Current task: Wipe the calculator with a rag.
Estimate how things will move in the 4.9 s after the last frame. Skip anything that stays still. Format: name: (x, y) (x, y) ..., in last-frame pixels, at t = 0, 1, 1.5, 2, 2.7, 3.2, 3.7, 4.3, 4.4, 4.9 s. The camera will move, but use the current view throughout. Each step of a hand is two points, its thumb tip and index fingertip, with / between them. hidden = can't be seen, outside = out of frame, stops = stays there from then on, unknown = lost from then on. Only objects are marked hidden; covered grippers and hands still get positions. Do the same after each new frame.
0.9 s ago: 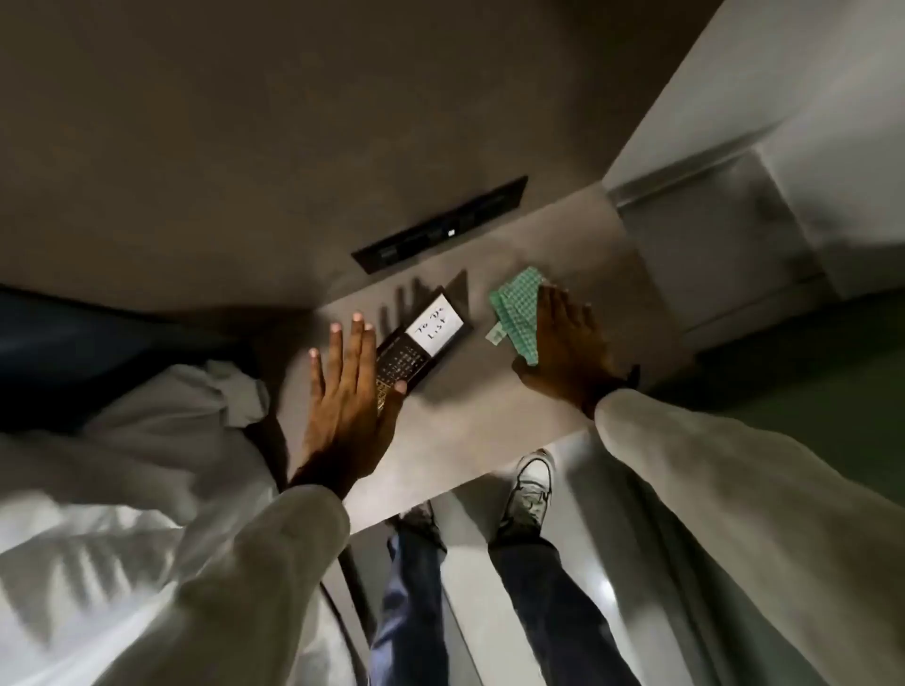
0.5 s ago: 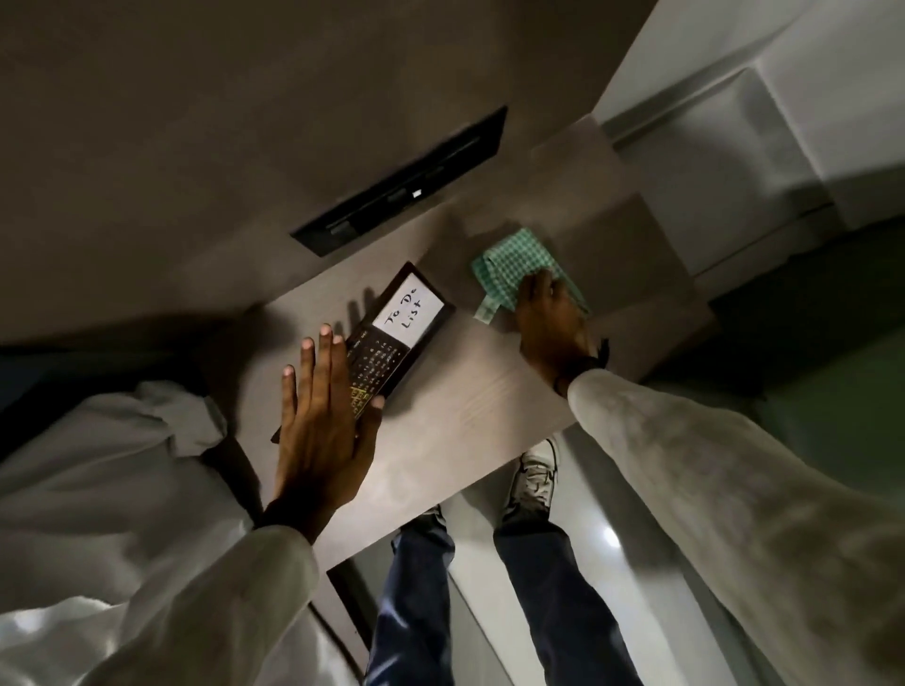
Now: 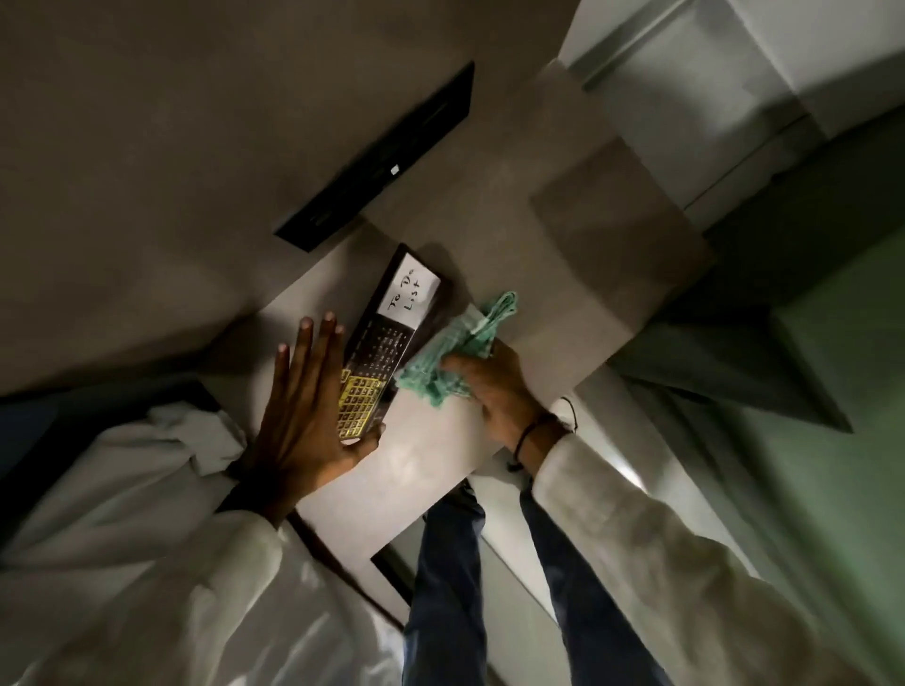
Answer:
dark calculator-like calendar with white To Do List panel: (385, 344) (375, 340) (374, 336) (373, 334) (369, 332) stops
green checkered rag: (455, 348) (414, 332) (400, 330) (401, 322) (391, 319) (396, 322) (403, 318) (401, 323) (392, 320) (401, 318)
left hand: (379, 424)/(333, 326) (385, 411)/(335, 329) (385, 402)/(332, 326) (388, 402)/(332, 327) (389, 402)/(330, 326) (391, 407)/(333, 326) (389, 404)/(328, 325) (388, 399)/(328, 323) stops
right hand: (443, 369)/(451, 350) (398, 360)/(402, 347) (388, 358)/(397, 359) (393, 352)/(393, 349) (385, 342)/(385, 341) (386, 347)/(389, 348) (396, 342)/(398, 346) (395, 345)/(395, 350) (383, 345)/(387, 349) (393, 335)/(397, 340)

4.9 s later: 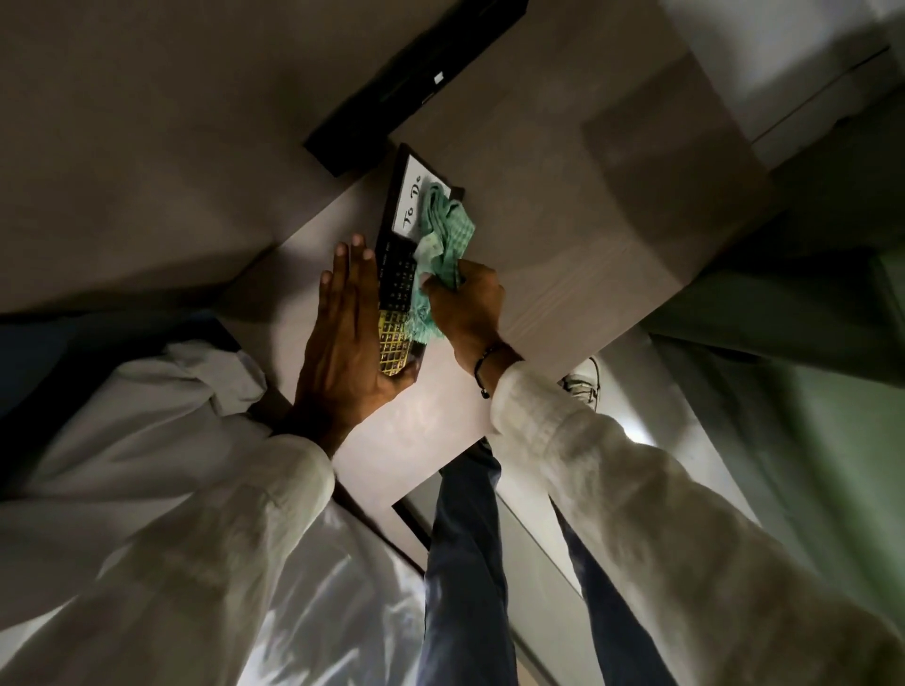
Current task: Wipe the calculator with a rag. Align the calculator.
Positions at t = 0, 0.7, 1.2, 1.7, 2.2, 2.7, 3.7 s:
dark calculator-like calendar with white To Do List panel: (404, 262) (404, 258) (399, 260) (411, 260) (399, 271) (404, 271) (366, 239)
green checkered rag: (440, 255) (437, 242) (433, 250) (593, 169) (587, 155) stops
left hand: (425, 338)/(360, 256) (430, 333)/(361, 257) (431, 331)/(356, 253) (434, 333)/(353, 256) (396, 339)/(307, 361) (270, 323)/(329, 319) (258, 306)/(253, 320)
right hand: (429, 275)/(432, 281) (428, 265)/(426, 273) (428, 269)/(424, 259) (574, 250)/(580, 201) (410, 139)/(435, 140) (449, 147)/(465, 187) (460, 177)/(451, 184)

